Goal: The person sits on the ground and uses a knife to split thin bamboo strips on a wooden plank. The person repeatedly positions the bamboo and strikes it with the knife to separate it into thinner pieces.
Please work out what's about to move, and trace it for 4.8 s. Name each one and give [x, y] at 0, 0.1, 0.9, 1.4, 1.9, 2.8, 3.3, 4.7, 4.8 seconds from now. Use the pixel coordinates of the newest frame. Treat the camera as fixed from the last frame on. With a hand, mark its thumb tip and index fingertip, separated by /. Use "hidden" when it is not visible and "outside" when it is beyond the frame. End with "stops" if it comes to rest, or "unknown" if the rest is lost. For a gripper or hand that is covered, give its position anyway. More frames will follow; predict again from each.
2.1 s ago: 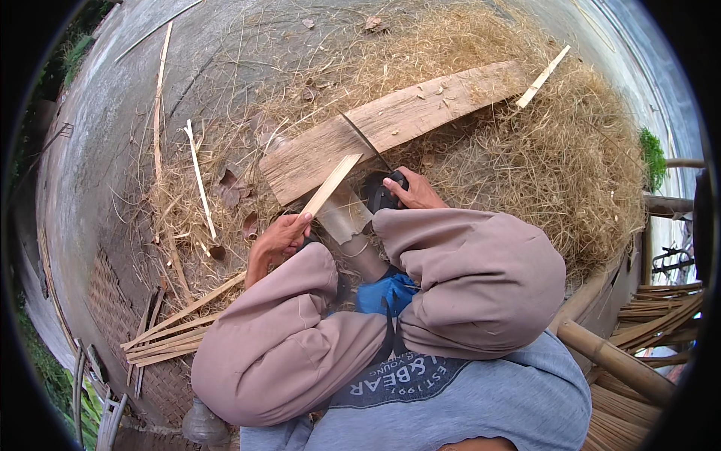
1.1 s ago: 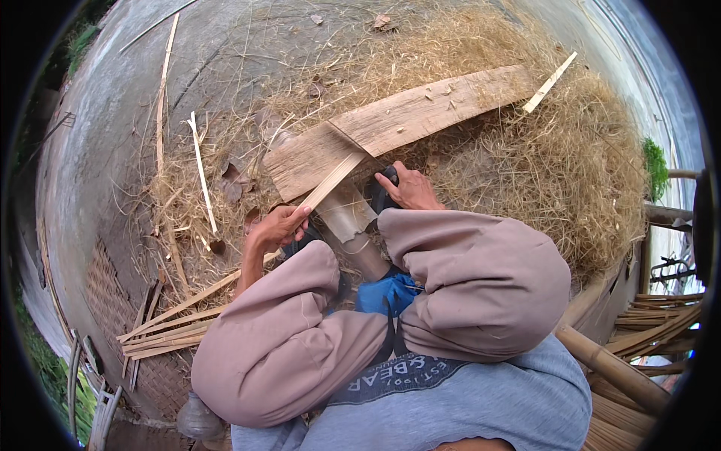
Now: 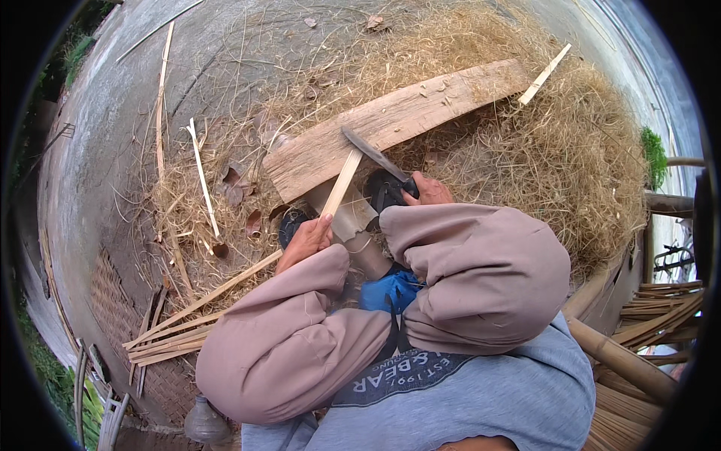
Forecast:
black-handled knife: [381, 160] [373, 190] [387, 161] [407, 139] [380, 178] [366, 195] [370, 186] [393, 155] [390, 160]
left hand: [328, 215]/[328, 237] [327, 215]/[326, 237] [327, 216]/[326, 238] [320, 215]/[317, 204] [323, 218]/[318, 201] [318, 215]/[307, 228] [315, 215]/[305, 223] [312, 214]/[306, 196] [314, 215]/[306, 197]
right hand: [402, 196]/[416, 186] [402, 198]/[416, 187] [408, 196]/[421, 188] [409, 182]/[419, 186] [402, 196]/[418, 194] [399, 196]/[414, 195] [404, 191]/[416, 192] stops

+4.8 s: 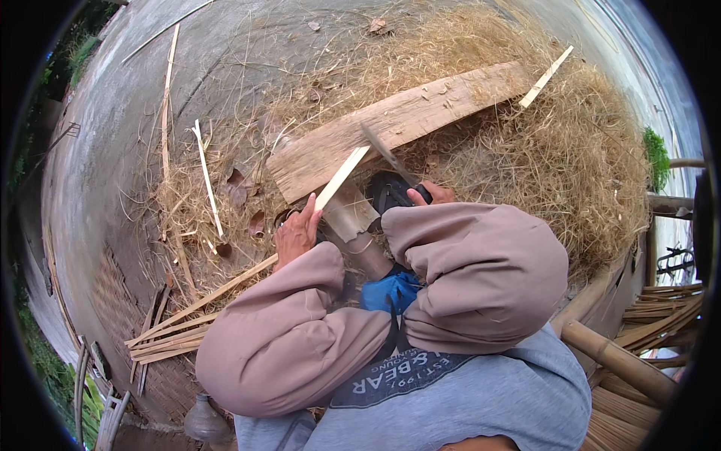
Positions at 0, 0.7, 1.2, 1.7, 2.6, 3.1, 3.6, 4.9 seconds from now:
black-handled knife: [394, 161] [390, 177] [368, 202] [381, 183] [370, 169] [396, 142] [366, 197] [341, 120]
flat bamboo strip: [331, 188] [331, 193] [332, 187] [332, 182] [331, 184] [329, 186] [332, 192] [344, 169]
left hand: [318, 214]/[311, 196] [325, 215]/[318, 196] [316, 211]/[317, 201] [317, 208]/[316, 197] [315, 211]/[322, 212] [314, 204]/[324, 225] [316, 207]/[332, 234] [297, 153]/[304, 150]
right hand: [409, 196]/[419, 194] [405, 204]/[416, 200] [405, 209]/[416, 204] [409, 204]/[419, 196] [393, 198]/[405, 195] [400, 178]/[412, 179] [392, 208]/[404, 204] [350, 169]/[356, 154]

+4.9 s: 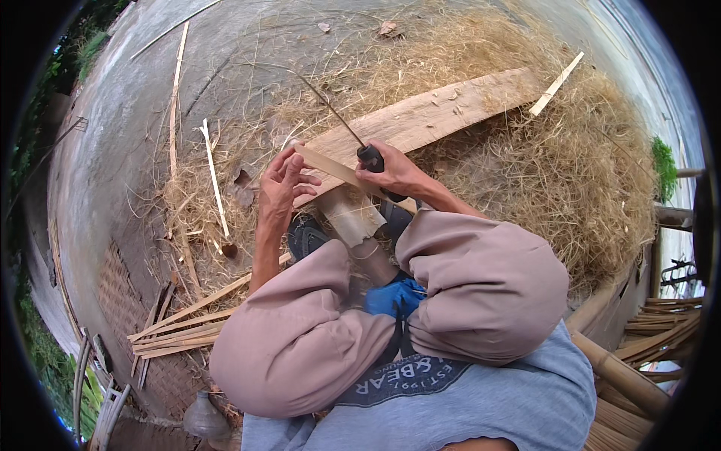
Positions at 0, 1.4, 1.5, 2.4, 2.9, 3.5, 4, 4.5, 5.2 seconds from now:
black-handled knife: [347, 126] [441, 127] [460, 118] [388, 165] [392, 165] [422, 139] [380, 192] [361, 212] [358, 203]
left hand: [302, 160]/[309, 155] [331, 216]/[333, 226] [328, 220]/[330, 230] [326, 217]/[321, 227] [332, 214]/[324, 195] [329, 216]/[326, 202] [328, 221]/[322, 207] [321, 216]/[324, 214] [321, 207]/[329, 222]
right hand: [356, 176]/[361, 161] [440, 157]/[453, 165] [456, 148]/[468, 157] [413, 199]/[427, 192] [405, 199]/[422, 197] [419, 177]/[433, 181] [410, 205]/[425, 198] [395, 222]/[406, 211] [389, 221]/[400, 207]

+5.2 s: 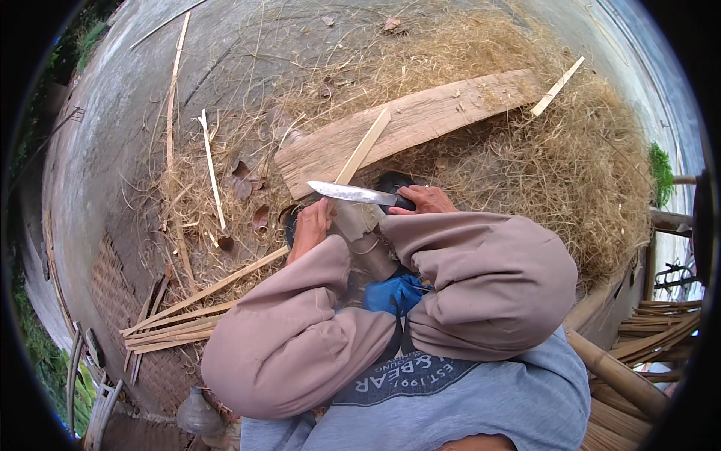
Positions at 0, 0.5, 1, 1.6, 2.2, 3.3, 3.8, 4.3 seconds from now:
black-handled knife: [363, 195] [400, 159] [413, 140] [432, 139] [392, 135] [391, 142] [393, 134] [371, 142]
flat bamboo strip: [350, 168] [351, 168] [357, 170] hidden hidden [343, 183] stops
right hand: [393, 215]/[405, 201] [424, 180]/[438, 181] [419, 180]/[435, 178] [436, 168]/[448, 177] [407, 167]/[417, 160] [401, 174]/[404, 178] [399, 168]/[404, 175] [384, 171]/[400, 161]

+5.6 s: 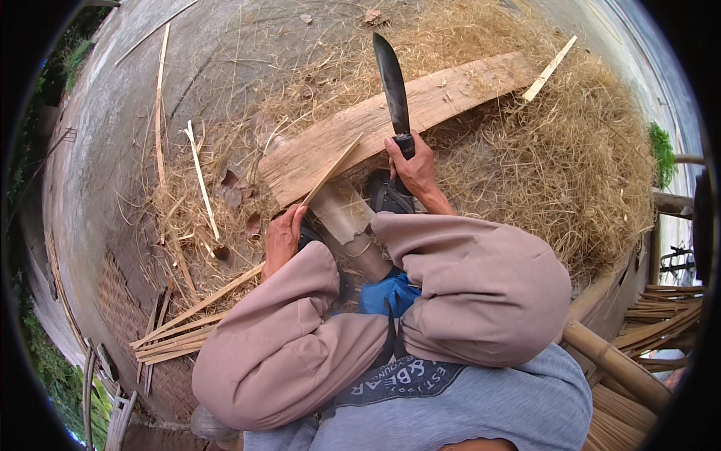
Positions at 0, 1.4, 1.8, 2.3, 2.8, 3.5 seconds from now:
black-handled knife: [398, 104] [361, 131] [333, 153] [346, 147] [339, 160] [342, 155]
right hand: [384, 144]/[391, 151] [367, 156]/[379, 161] [369, 181]/[379, 166] [376, 185]/[381, 169] [369, 191]/[377, 173] [377, 185]/[382, 171]

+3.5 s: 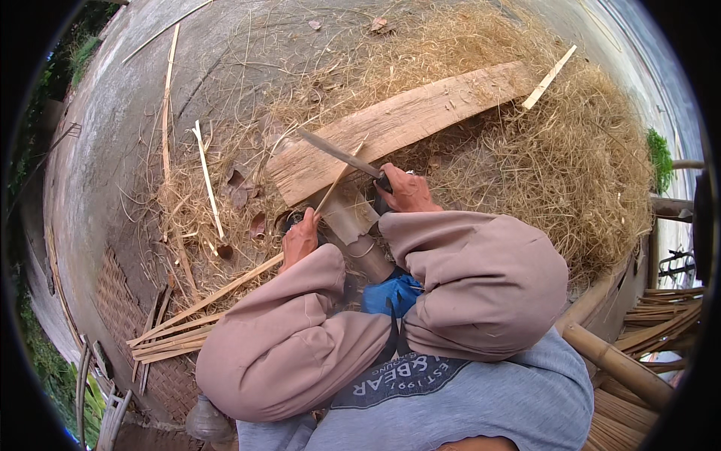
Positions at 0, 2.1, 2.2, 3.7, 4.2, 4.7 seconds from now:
black-handled knife: [347, 159] [346, 156] [336, 161] [338, 169] [366, 146] [390, 121]
right hand: [380, 189]/[386, 175] [375, 186]/[380, 164] [373, 190]/[377, 167] [382, 196]/[383, 174] [383, 179]/[388, 177] [388, 156]/[394, 166]

